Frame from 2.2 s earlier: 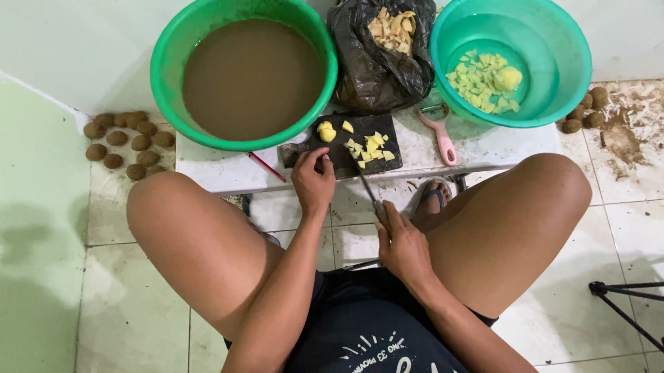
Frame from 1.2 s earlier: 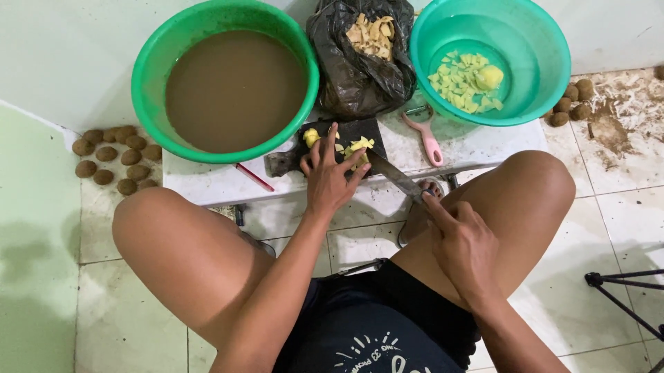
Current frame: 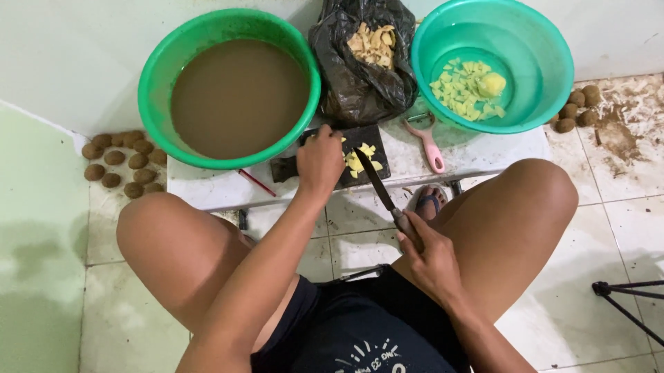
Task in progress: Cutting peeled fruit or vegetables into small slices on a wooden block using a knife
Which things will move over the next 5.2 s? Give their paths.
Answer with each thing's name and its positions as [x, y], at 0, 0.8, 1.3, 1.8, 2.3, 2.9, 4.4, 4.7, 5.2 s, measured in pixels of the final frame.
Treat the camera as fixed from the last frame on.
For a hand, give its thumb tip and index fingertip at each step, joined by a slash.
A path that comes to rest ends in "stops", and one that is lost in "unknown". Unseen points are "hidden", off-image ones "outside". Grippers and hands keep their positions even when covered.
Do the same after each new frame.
kitchen knife: [388, 202] [354, 198] [354, 201] [355, 201] [352, 202] [350, 203] [350, 204] [349, 206] [345, 201]
small peeled potato wedge: [342, 139] [316, 178] [323, 173] [325, 169] [327, 167] [327, 166] hidden hidden hidden
left hand: [336, 148]/[337, 140] [318, 186]/[316, 171] [318, 177]/[320, 162] [324, 174]/[325, 166] [325, 169]/[326, 166] stops
right hand: [399, 239]/[405, 213] [363, 228]/[370, 206] [363, 231]/[369, 209] [363, 234]/[370, 211] [361, 236]/[366, 212] [358, 236]/[364, 213] [360, 242]/[366, 216] [358, 244]/[364, 218] [349, 235]/[356, 211]

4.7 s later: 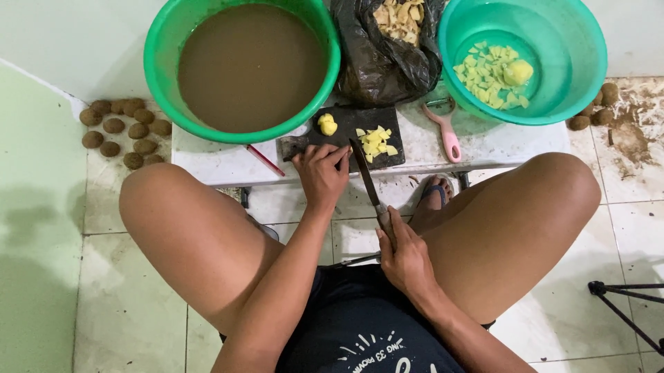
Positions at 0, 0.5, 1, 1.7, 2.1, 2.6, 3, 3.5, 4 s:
right hand: [379, 232]/[387, 206] [372, 222]/[380, 197] [379, 236]/[387, 213] [378, 234]/[386, 209] [372, 228]/[380, 206] [383, 243]/[391, 214] [381, 240]/[389, 212] [373, 230]/[381, 208] [385, 247]/[391, 222]

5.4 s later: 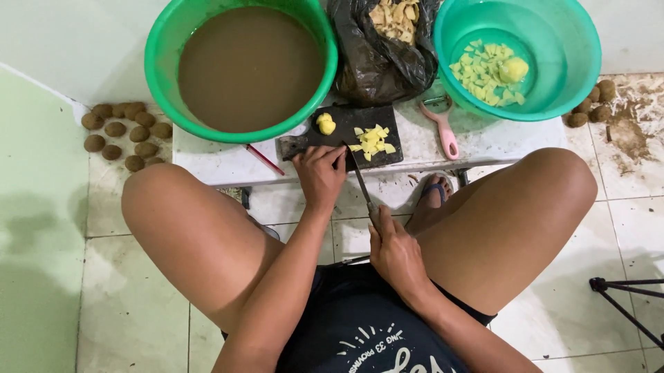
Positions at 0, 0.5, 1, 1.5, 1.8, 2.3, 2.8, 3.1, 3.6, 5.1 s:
right hand: [371, 229]/[381, 206] [385, 243]/[392, 215] [380, 239]/[388, 212] [375, 235]/[383, 210] [373, 233]/[381, 208] [380, 239]/[387, 214] [378, 236]/[384, 210] [373, 231]/[381, 207] [379, 238]/[386, 213] [378, 241]/[385, 216]

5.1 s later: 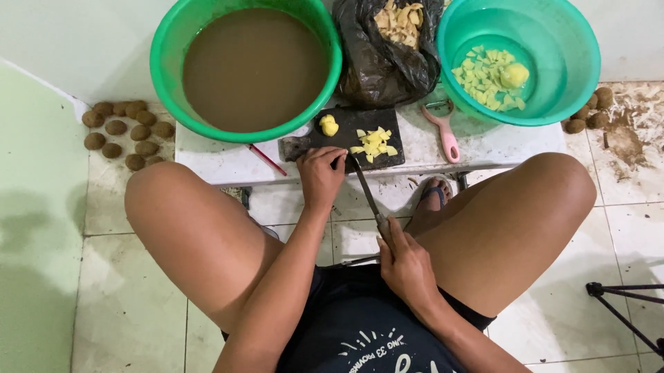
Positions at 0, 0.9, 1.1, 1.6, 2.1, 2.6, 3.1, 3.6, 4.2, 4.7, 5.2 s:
left hand: [343, 155]/[346, 151] [341, 156]/[344, 152] [341, 156]/[344, 152] [341, 155]/[342, 154] [340, 156]/[342, 153] [340, 158]/[342, 155] [339, 158]/[340, 154] [340, 155]/[342, 153] [331, 160]/[336, 149] stops

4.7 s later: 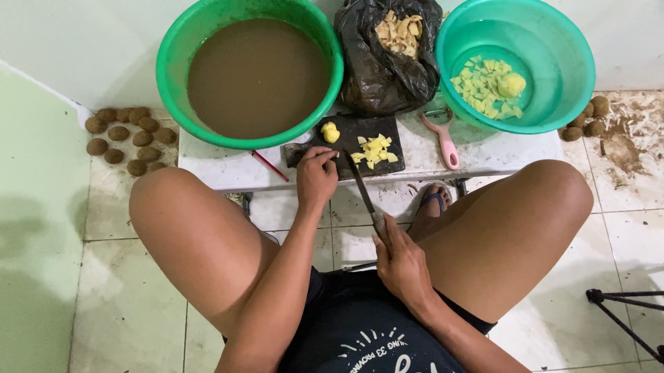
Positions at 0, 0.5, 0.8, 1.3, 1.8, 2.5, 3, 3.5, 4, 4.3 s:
kitchen knife: [367, 201] [369, 201] [358, 204] [375, 181] [384, 169] [423, 164] [434, 165] [441, 167] stops
pile of small potato slices: [375, 150] [375, 150] [375, 150] [373, 149] [375, 147] [383, 142] [379, 140] [375, 145] [383, 145] [383, 139]
left hand: [327, 161]/[336, 153] [329, 159]/[335, 151] [317, 157]/[321, 146] [319, 159]/[324, 150] [320, 160]/[324, 150] [409, 162]/[406, 140] [401, 158]/[404, 146] [372, 167]/[355, 140] [402, 154]/[381, 122] [392, 149]/[380, 115]
right hand: [376, 240]/[382, 214] [377, 237]/[383, 211] [369, 239]/[374, 214] [391, 209]/[395, 187] [405, 191]/[404, 167] [450, 190]/[441, 169] [466, 190]/[455, 170] [476, 198]/[470, 173] stops

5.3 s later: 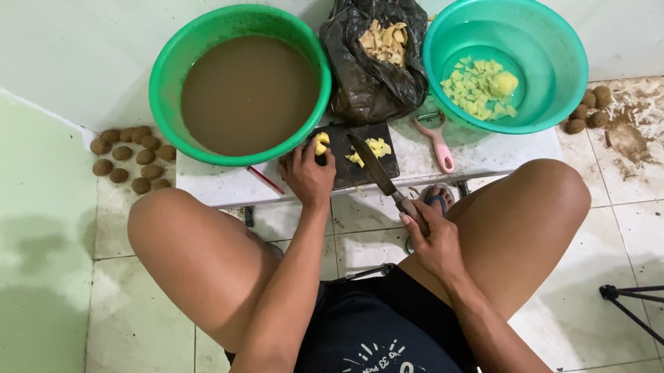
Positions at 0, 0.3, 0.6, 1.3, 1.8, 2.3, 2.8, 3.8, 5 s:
kitchen knife: [386, 184] [383, 187] [380, 187] [375, 189] [397, 176] [396, 179] [381, 189] [372, 196] [364, 196]
peeled potato chunk: [321, 146] [318, 153] [327, 163] [327, 172] [331, 167] [330, 169] [329, 171] [340, 164] [343, 163]
left hand: [327, 151]/[316, 142] [322, 158]/[317, 142] [330, 169]/[324, 156] [327, 168]/[323, 165] [363, 171]/[356, 168] [367, 162]/[357, 152] [337, 175]/[328, 166] [337, 167]/[338, 159] [339, 167]/[341, 161]
right hand: [403, 219]/[408, 202] [402, 220]/[405, 204] [399, 220]/[404, 204] [393, 217]/[399, 200] [408, 212]/[419, 194] [409, 213]/[419, 196] [396, 220]/[404, 203] [385, 228]/[391, 217] [371, 228]/[378, 215]

